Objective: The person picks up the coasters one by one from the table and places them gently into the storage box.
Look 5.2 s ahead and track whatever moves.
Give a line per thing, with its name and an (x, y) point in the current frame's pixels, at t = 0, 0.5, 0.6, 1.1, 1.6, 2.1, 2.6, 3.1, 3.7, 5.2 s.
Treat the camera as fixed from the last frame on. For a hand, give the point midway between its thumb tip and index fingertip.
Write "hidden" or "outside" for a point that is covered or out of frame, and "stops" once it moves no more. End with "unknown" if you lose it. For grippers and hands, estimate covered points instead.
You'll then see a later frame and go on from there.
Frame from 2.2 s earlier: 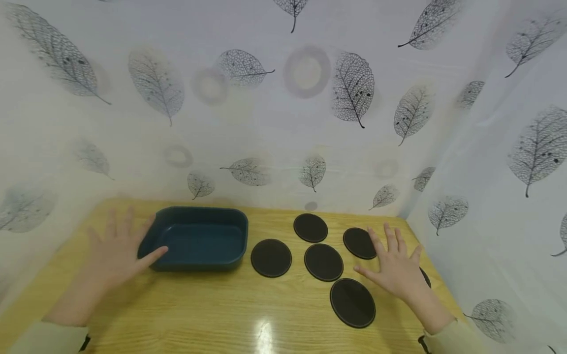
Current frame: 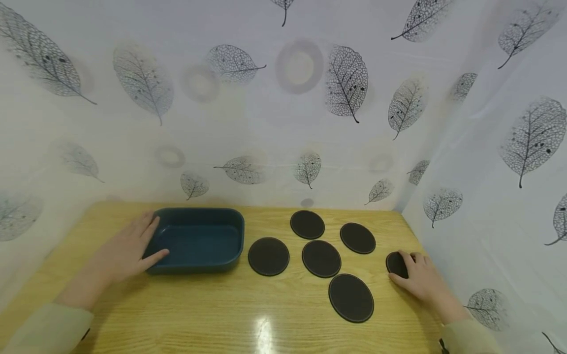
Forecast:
round black coaster: (404, 269) (401, 267) (400, 266) (383, 253) (353, 236) (306, 226) (261, 227) (224, 227) (209, 236) (212, 247)
right hand: (395, 262) (391, 262) (388, 261) (372, 249) (343, 234) (300, 225) (250, 228) (212, 230) (194, 237) (246, 226)

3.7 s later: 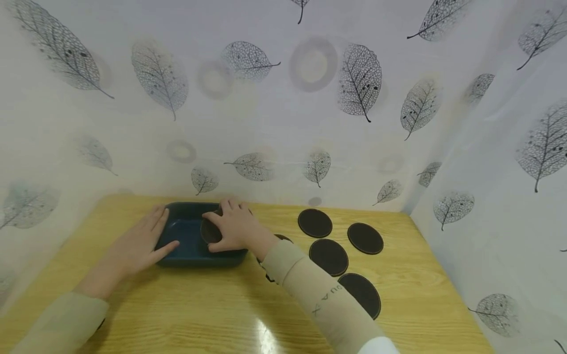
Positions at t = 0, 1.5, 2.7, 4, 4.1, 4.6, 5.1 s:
round black coaster: (276, 253) (276, 253) (275, 253) (279, 233) (278, 230) (256, 218) (229, 221)
right hand: (204, 231) (255, 222) (262, 254) (267, 233) (266, 229) (243, 219) (216, 222)

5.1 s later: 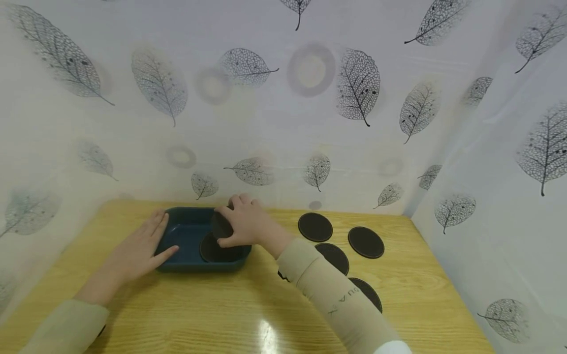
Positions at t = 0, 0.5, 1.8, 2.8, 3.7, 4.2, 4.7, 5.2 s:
round black coaster: (229, 225) (219, 235) (221, 245) stops
right hand: (216, 226) (205, 235) (234, 227) (281, 221) (298, 226) stops

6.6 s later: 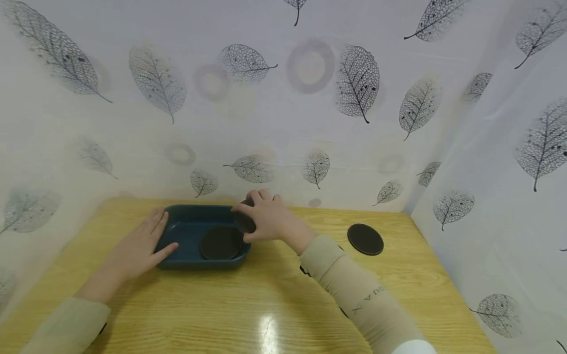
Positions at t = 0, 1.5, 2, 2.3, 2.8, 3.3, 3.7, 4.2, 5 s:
round black coaster: (251, 217) (220, 239) stops
right hand: (236, 223) (206, 237) (223, 231) (240, 232) (270, 240) (297, 247) (310, 252) (313, 257) (313, 257)

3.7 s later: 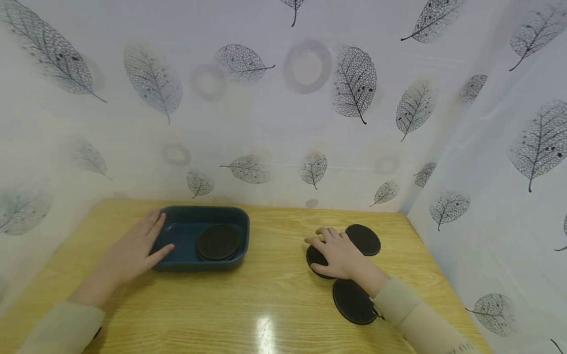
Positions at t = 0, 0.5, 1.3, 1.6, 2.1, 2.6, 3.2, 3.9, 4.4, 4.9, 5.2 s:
round black coaster: (326, 260) (325, 259) (325, 259) (323, 258) (311, 248) (289, 236) (260, 220) (226, 227) (216, 236) stops
right hand: (307, 253) (311, 258) (311, 258) (309, 256) (297, 248) (277, 235) (247, 223) (213, 229) (200, 237) (201, 236) (205, 235)

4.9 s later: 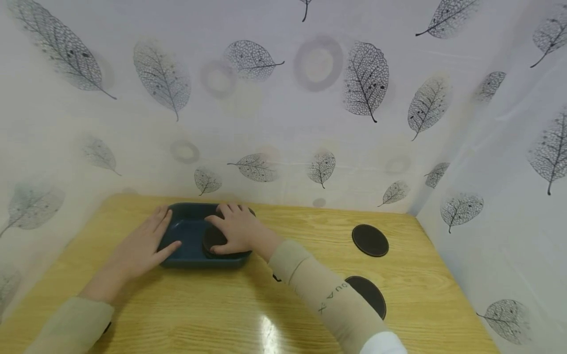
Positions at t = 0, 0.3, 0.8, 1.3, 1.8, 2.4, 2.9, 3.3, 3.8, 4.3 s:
right hand: (208, 234) (212, 233) (231, 229) (257, 222) (287, 226) (321, 228) (342, 227) (350, 232) stops

